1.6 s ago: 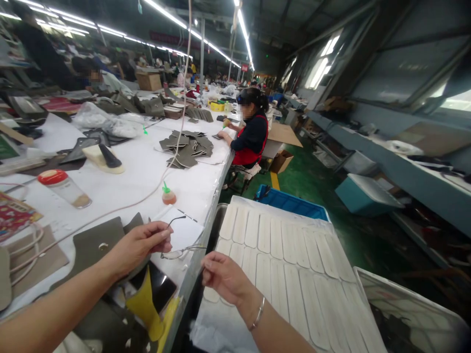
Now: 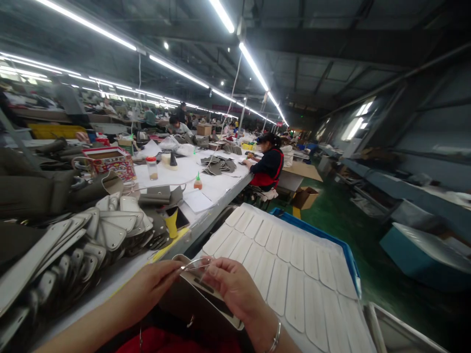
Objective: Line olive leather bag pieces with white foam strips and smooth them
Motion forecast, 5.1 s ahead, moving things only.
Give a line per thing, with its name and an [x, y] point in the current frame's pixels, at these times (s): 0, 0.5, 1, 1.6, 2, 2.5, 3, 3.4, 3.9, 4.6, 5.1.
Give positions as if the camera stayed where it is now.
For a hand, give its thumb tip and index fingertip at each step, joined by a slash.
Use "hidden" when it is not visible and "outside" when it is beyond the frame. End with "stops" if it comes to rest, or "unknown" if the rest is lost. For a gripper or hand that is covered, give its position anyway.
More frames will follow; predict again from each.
thin metal-framed eyeglasses: [196, 264] [188, 263] [197, 249] [203, 262] [203, 263] [201, 260] [199, 261] [201, 257] [201, 250] [200, 245] [198, 247]
left hand: [183, 272]/[184, 281] [178, 265]/[174, 277] [185, 255]/[179, 267] [199, 269]/[192, 278] [199, 269]/[191, 281] [197, 269]/[190, 281] [197, 268]/[191, 279] [199, 259]/[194, 274] [197, 254]/[194, 268] [196, 249]/[192, 265] [194, 253]/[191, 268]
right hand: [208, 270]/[210, 270] [204, 269]/[203, 272] [244, 264]/[243, 267] [204, 270]/[201, 274] [200, 269]/[198, 275] [200, 267]/[198, 272] [196, 273]/[191, 274] [203, 276]/[192, 275] [206, 269]/[200, 265] [198, 263]/[194, 270] [195, 254]/[193, 262]

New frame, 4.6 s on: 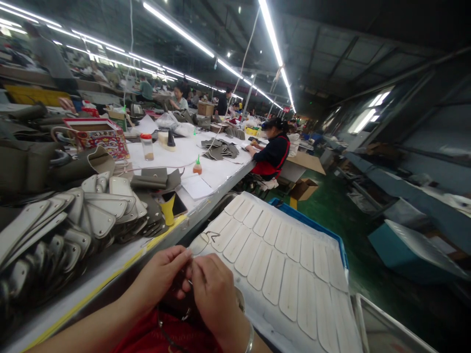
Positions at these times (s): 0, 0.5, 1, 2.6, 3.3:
left hand: [195, 249]/[190, 267] [194, 254]/[189, 270] [197, 261]/[194, 273] [201, 244]/[201, 263] [205, 261]/[202, 266]
right hand: [198, 266]/[193, 273] [195, 255]/[192, 264] [203, 252]/[194, 263] [208, 274]/[201, 258] [207, 277]/[207, 273]

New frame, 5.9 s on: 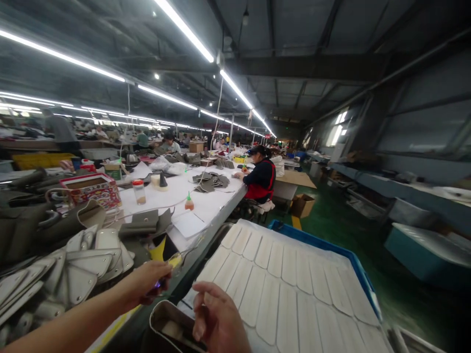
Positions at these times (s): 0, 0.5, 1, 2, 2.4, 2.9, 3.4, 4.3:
thin metal-framed eyeglasses: [165, 280] [194, 276] [203, 268] [201, 272] [208, 287] [209, 292] [207, 289] [206, 289]
left hand: [178, 265]/[172, 278] [202, 288]/[195, 290] [205, 294]/[198, 291] [208, 297]/[198, 296] [205, 301]/[198, 317] [202, 303]/[195, 322] [201, 300]/[196, 317] [199, 300]/[193, 321]
right hand: [206, 295]/[196, 287] [207, 304]/[203, 301] [206, 305]/[207, 311] [212, 300]/[211, 308] [209, 297]/[211, 306] [204, 302]/[204, 310] [204, 301]/[203, 309] [201, 301]/[203, 313]

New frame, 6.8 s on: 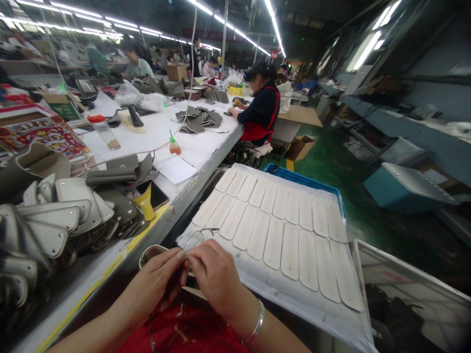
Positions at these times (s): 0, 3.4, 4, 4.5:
thin metal-framed eyeglasses: [195, 241] [186, 249] [184, 253] [185, 258]
right hand: [194, 256]/[189, 264] [183, 273]/[178, 272] [184, 272]/[186, 273] [178, 270]/[181, 274]

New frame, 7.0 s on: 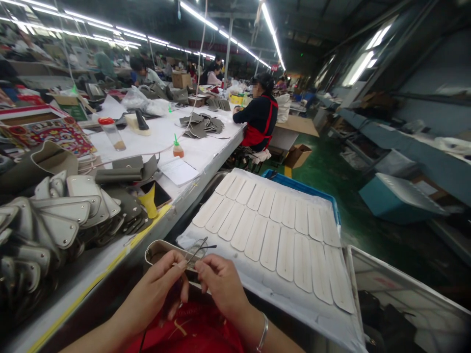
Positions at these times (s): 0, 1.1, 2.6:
thin metal-framed eyeglasses: [194, 254] [191, 252] [177, 253]
left hand: [190, 260]/[188, 271] [189, 259]/[186, 264] [182, 266]/[181, 269]
right hand: [198, 262]/[196, 273] [189, 264]/[187, 274] [183, 267]/[183, 278]

